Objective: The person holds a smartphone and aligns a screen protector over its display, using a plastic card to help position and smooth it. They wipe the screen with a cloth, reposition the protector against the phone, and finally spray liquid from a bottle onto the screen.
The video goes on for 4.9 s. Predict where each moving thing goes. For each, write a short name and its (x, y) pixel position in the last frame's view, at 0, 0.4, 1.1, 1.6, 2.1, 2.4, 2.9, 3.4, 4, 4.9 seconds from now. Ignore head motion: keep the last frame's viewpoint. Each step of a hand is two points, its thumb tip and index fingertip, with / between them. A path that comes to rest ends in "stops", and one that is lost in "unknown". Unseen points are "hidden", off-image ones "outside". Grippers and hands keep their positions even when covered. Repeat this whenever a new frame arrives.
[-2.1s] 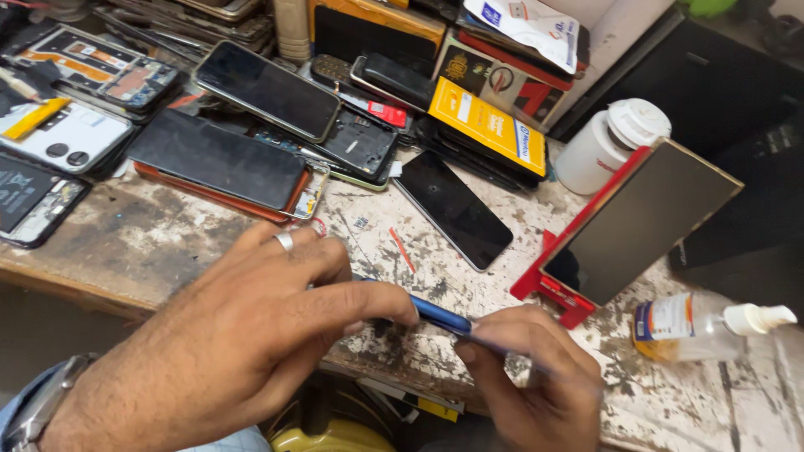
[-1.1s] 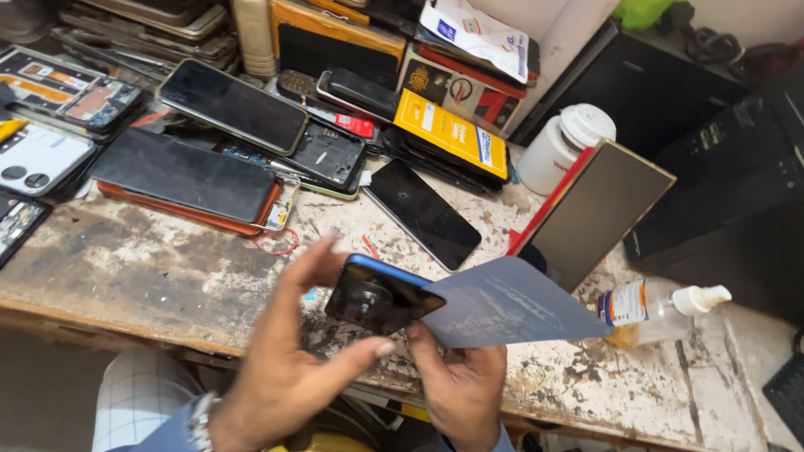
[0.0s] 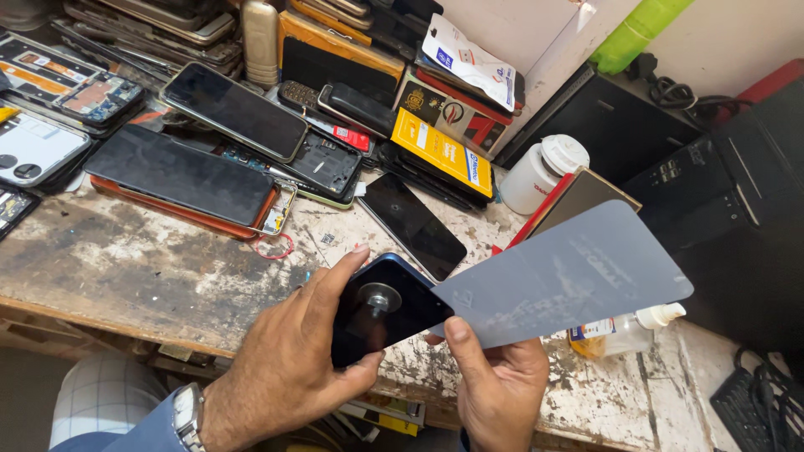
blue-edged smartphone: (379, 309) (378, 316) (384, 316) (399, 328) (340, 283) (316, 294) (318, 307) (329, 308) (342, 329) (347, 337)
light blue plastic sheet: (563, 276) (596, 348) (572, 267) (581, 270) (527, 366) (508, 413) (447, 404) (468, 410) (483, 389) (490, 375)
suction cup with black tab: (377, 301) (379, 311) (389, 311) (414, 327) (382, 318) (347, 340) (351, 356) (363, 366) (368, 380) (370, 387)
left hand: (374, 355)/(354, 242) (372, 355)/(354, 249) (365, 360)/(364, 251) (357, 357)/(406, 271) (309, 278)/(294, 222) (294, 253)/(268, 227) (315, 268)/(271, 228) (347, 285)/(296, 240) (351, 291)/(312, 255) (364, 296)/(320, 266)
right hand: (458, 325)/(469, 311) (459, 326)/(489, 304) (466, 314)/(477, 295) (453, 321)/(456, 298) (416, 336)/(436, 312) (395, 372)/(404, 345) (395, 368)/(411, 360) (387, 349)/(404, 348) (391, 344)/(402, 344) (403, 353)/(425, 327)

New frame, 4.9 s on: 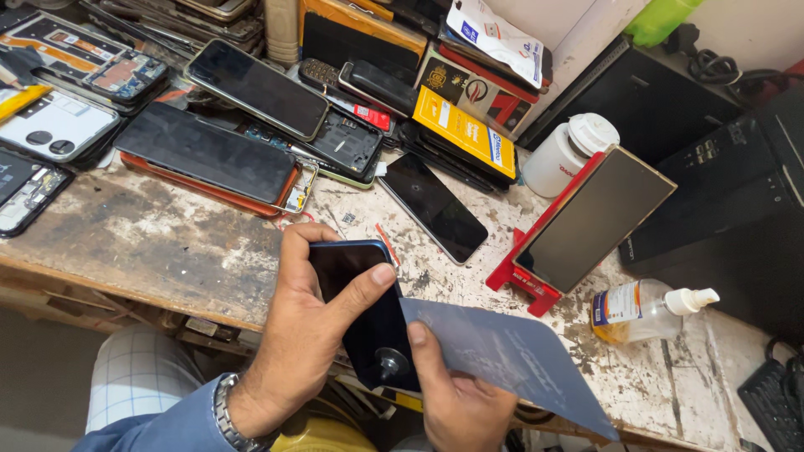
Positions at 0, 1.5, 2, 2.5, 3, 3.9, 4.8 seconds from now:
blue-edged smartphone: (367, 316) (354, 272) (371, 269) (371, 271) (369, 286) (386, 285) (391, 285)
light blue plastic sheet: (509, 358) (471, 350) (500, 355) (520, 344) (551, 354) (538, 338) (501, 279)
suction cup with black tab: (389, 365) (388, 305) (409, 307) (410, 309) (393, 322) (395, 322) (390, 307)
left hand: (383, 276)/(340, 245) (319, 225)/(311, 218) (388, 314)/(382, 288) (407, 341)/(381, 312) (393, 348)/(363, 331) (392, 346)/(361, 333) (387, 330)/(361, 325)
right hand: (421, 334)/(444, 309) (410, 347)/(424, 321) (435, 347)/(446, 332) (452, 351)/(455, 334) (482, 368)/(477, 339) (476, 371)/(607, 366) (424, 341)/(431, 299)

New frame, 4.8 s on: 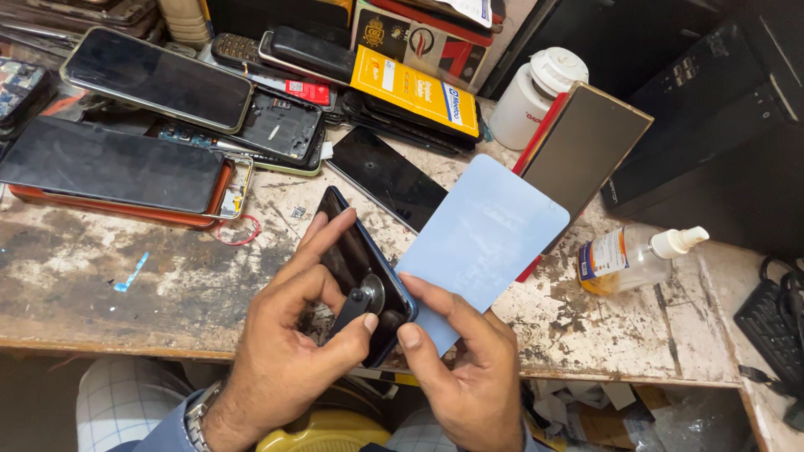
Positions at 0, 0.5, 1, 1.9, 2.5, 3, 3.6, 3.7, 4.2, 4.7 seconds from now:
blue-edged smartphone: (362, 274) (368, 247) (362, 238) (341, 268) (340, 266) (331, 269) (336, 269) (336, 268) (332, 258) (373, 266)
light blue plastic sheet: (477, 249) (479, 260) (454, 239) (482, 263) (481, 266) (465, 256) (459, 263) (483, 271) (488, 272) (503, 248)
suction cup with black tab: (364, 298) (354, 296) (363, 293) (371, 302) (367, 302) (357, 307) (359, 309) (359, 307) (358, 292) (382, 274)
left hand: (365, 322)/(336, 322) (366, 325)/(322, 329) (361, 320)/(341, 330) (369, 312)/(324, 328) (366, 338)/(333, 314) (354, 336)/(320, 323) (355, 336)/(332, 313) (355, 336)/(330, 314) (359, 320)/(329, 304) (393, 311)/(360, 303)
right hand: (406, 326)/(407, 281) (416, 319)/(427, 279) (388, 297)/(408, 247) (407, 304)/(424, 268) (403, 303)/(424, 267) (403, 320)/(414, 273) (414, 315)/(404, 287) (423, 312)/(428, 277) (432, 330)/(435, 302) (402, 341)/(433, 273)

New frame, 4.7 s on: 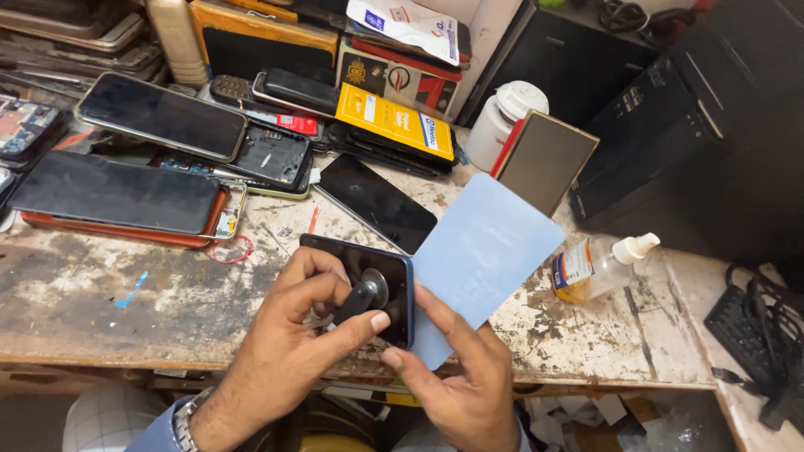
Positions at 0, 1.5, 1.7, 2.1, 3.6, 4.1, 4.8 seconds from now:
blue-edged smartphone: (359, 282) (359, 269) (355, 271) (359, 264) (381, 250) (371, 253) (391, 250)
light blue plastic sheet: (480, 261) (502, 238) (539, 244) (578, 265) (527, 281) (514, 286) (518, 289)
suction cup with black tab: (368, 290) (361, 270) (363, 272) (363, 263) (341, 277) (404, 235) (383, 251)
left hand: (379, 325)/(348, 318) (371, 302)/(341, 301) (373, 304)/(343, 304) (373, 294)/(342, 293) (349, 295)/(339, 286) (402, 226)/(373, 214) (385, 292)/(398, 225)
right hand: (389, 354)/(416, 287) (418, 321)/(432, 266) (441, 314)/(461, 264) (456, 321)/(480, 274) (489, 314)/(493, 289) (477, 319)/(478, 294) (479, 319)/(482, 296)

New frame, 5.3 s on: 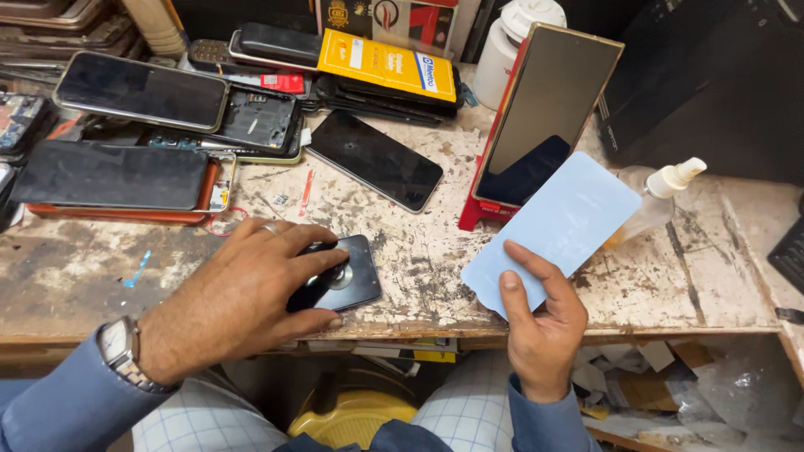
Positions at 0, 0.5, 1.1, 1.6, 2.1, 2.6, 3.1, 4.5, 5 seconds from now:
blue-edged smartphone: (329, 276) (329, 279) (330, 271) (330, 271) (327, 273) (319, 268) (312, 261) (299, 234) (298, 223)
light blue plastic sheet: (553, 234) (557, 237) (517, 238) (456, 231) (440, 228) (432, 219) (390, 206) (359, 191) (367, 197)
suction cup with black tab: (338, 272) (339, 281) (329, 273) (328, 274) (323, 273) (312, 266) (307, 258) (303, 228) (301, 216)
left hand: (331, 325)/(346, 248) (333, 294)/(334, 273) (322, 291)/(321, 259) (318, 290)/(317, 258) (312, 288)/(313, 257) (300, 279)/(301, 248) (292, 267)/(296, 241) (293, 235)/(290, 217) (290, 225)/(283, 206)
right hand: (506, 274)/(511, 249) (508, 278)/(515, 253) (472, 285)/(473, 260) (426, 276)/(417, 251) (414, 271)/(406, 240) (404, 262)/(397, 230) (366, 247)/(364, 201) (337, 235)/(337, 178) (322, 241)/(340, 173)

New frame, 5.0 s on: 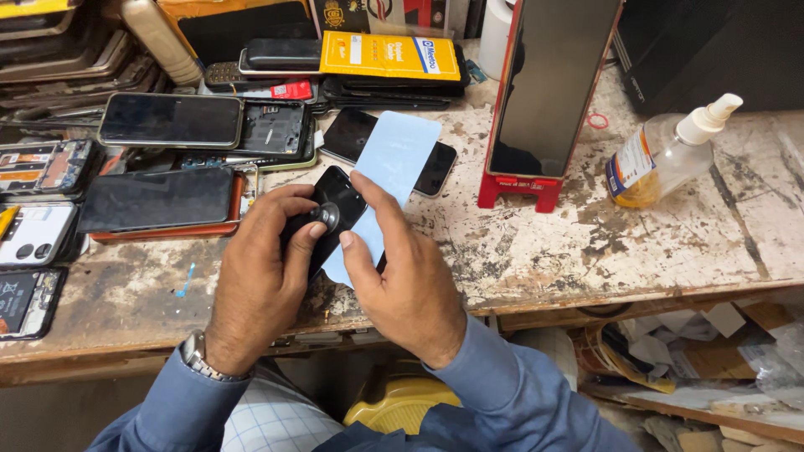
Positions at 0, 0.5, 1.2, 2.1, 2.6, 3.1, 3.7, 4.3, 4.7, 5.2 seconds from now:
blue-edged smartphone: (322, 222) (322, 222) (335, 240) (336, 254) (326, 246) stops
light blue plastic sheet: (383, 188) (370, 200) (391, 185) (388, 195) (392, 205) (395, 219) (399, 219) (403, 217) (401, 224) (406, 227)
suction cup with black tab: (325, 216) (327, 215) (350, 211) (345, 216) (331, 204) (329, 204) (331, 207) (332, 202) stops
left hand: (316, 226)/(308, 208) (321, 224)/(309, 205) (280, 201)/(352, 216) (274, 214)/(360, 216) (266, 210)/(340, 204) (268, 212)/(342, 202) (269, 214)/(345, 202) (267, 207)/(349, 199) (266, 204)/(346, 194) (268, 202)/(354, 194)
right hand: (345, 236)/(355, 168) (333, 251)/(340, 189) (376, 246)/(373, 171) (393, 246)/(413, 163) (393, 254)/(419, 166) (390, 271)/(417, 180) (395, 273)/(414, 200) (395, 275)/(387, 244) (396, 280)/(389, 242) (404, 285)/(393, 254)

